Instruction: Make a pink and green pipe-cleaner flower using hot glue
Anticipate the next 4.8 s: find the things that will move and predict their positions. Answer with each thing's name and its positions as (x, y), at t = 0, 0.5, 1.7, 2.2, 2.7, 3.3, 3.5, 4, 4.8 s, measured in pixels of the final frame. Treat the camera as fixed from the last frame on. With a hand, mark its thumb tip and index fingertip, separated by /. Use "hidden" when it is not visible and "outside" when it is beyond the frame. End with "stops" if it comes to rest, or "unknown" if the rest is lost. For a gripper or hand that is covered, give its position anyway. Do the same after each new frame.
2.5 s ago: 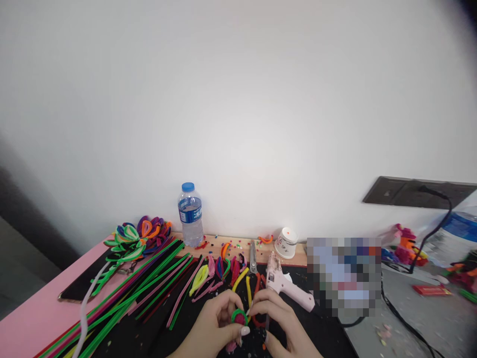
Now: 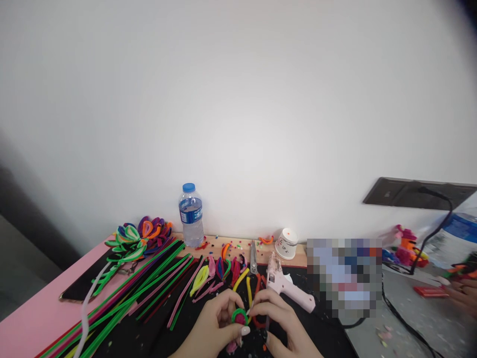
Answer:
pink and green pipe-cleaner flower: (239, 317) (239, 317) (240, 318) (240, 318) (240, 318) (239, 319) (239, 319) (237, 306) (249, 319)
left hand: (249, 329)/(242, 316) (247, 329)/(242, 315) (247, 330)/(241, 317) (247, 330)/(241, 317) (247, 330)/(241, 318) (248, 331)/(241, 319) (249, 331)/(240, 319) (245, 316)/(240, 300) (249, 343)/(249, 298)
right hand: (267, 334)/(250, 317) (267, 336)/(249, 319) (268, 335)/(250, 320) (266, 335)/(249, 320) (266, 333)/(250, 318) (265, 334)/(249, 321) (266, 333)/(250, 320) (262, 326)/(251, 315) (262, 324)/(255, 328)

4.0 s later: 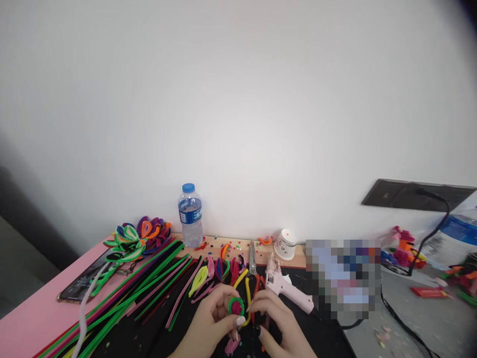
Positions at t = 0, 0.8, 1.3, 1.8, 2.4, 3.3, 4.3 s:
pink and green pipe-cleaner flower: (236, 307) (248, 320) (262, 302) (260, 303) (260, 304) (253, 312) (249, 315)
left hand: (244, 317)/(239, 301) (248, 344)/(248, 299) (222, 294)/(215, 312) (229, 300)/(223, 316) (212, 277)/(212, 290) (192, 266)/(204, 256) (195, 267)/(208, 263)
right hand: (260, 327)/(250, 316) (261, 325)/(253, 329) (274, 310)/(267, 313) (271, 312)/(265, 316) (271, 315)/(265, 318) (268, 321)/(260, 324) (265, 324)/(257, 329)

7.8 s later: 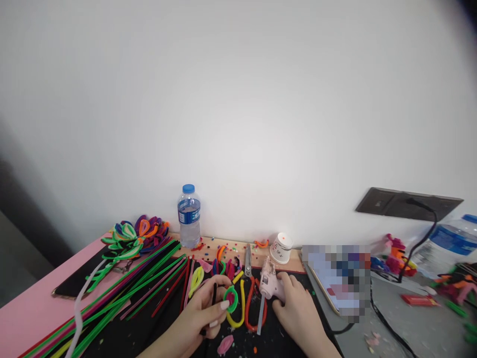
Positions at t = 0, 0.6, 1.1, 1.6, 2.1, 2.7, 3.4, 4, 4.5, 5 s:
pale pink hot glue gun: (275, 285) (273, 293) (272, 294) (272, 294) (272, 296) (273, 295) (272, 295) (274, 296) (277, 284) (279, 282)
left hand: (231, 299)/(230, 287) (230, 290)/(229, 287) stops
right hand: (286, 301)/(277, 281) (264, 299)/(263, 304) (263, 301)/(262, 304) (263, 301)/(261, 301) (262, 307)/(262, 306) (264, 304)/(265, 307) (264, 304)/(264, 309) (264, 307)/(260, 304) (285, 293)/(277, 277) (284, 288)/(279, 271)

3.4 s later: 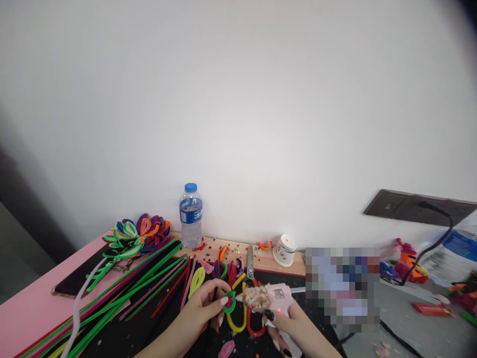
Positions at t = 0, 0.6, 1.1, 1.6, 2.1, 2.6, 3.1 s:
pink and green pipe-cleaner flower: (229, 301) (227, 299) (228, 297) (228, 300) (242, 320) (245, 324) (246, 323)
pale pink hot glue gun: (276, 300) (277, 302) (281, 288) (283, 287) (286, 289) stops
black pipe cleaner: (214, 297) (214, 296) (213, 296) (214, 296) (223, 318) (225, 321) (226, 321)
left hand: (232, 296)/(231, 294) (230, 294)/(229, 291) (230, 292)/(229, 289) (230, 295)/(230, 292) (240, 317)/(238, 311) (243, 321)/(242, 316) (243, 322)/(242, 315)
right hand: (267, 310)/(267, 314) (267, 313)/(262, 308) (288, 297)/(281, 280) (288, 292)/(283, 275) (249, 333)/(248, 328) (252, 327)/(250, 334) (252, 327)/(252, 335)

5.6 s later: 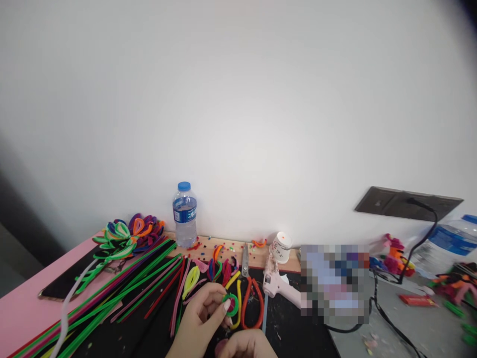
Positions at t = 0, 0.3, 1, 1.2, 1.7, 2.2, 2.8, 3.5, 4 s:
pink and green pipe-cleaner flower: (231, 304) (225, 296) (222, 301) (224, 305) (229, 319) (230, 325) stops
black pipe cleaner: hidden (228, 341) (260, 302) (257, 308) (252, 326) (250, 332) (250, 331) (248, 327) (246, 329)
left hand: (231, 299)/(228, 297) (225, 294)/(220, 289) (222, 296)/(221, 296) (224, 303)/(223, 301) (227, 315)/(227, 318) (228, 319)/(229, 327) (231, 321)/(229, 324) (232, 321)/(228, 323) (232, 321)/(228, 318)

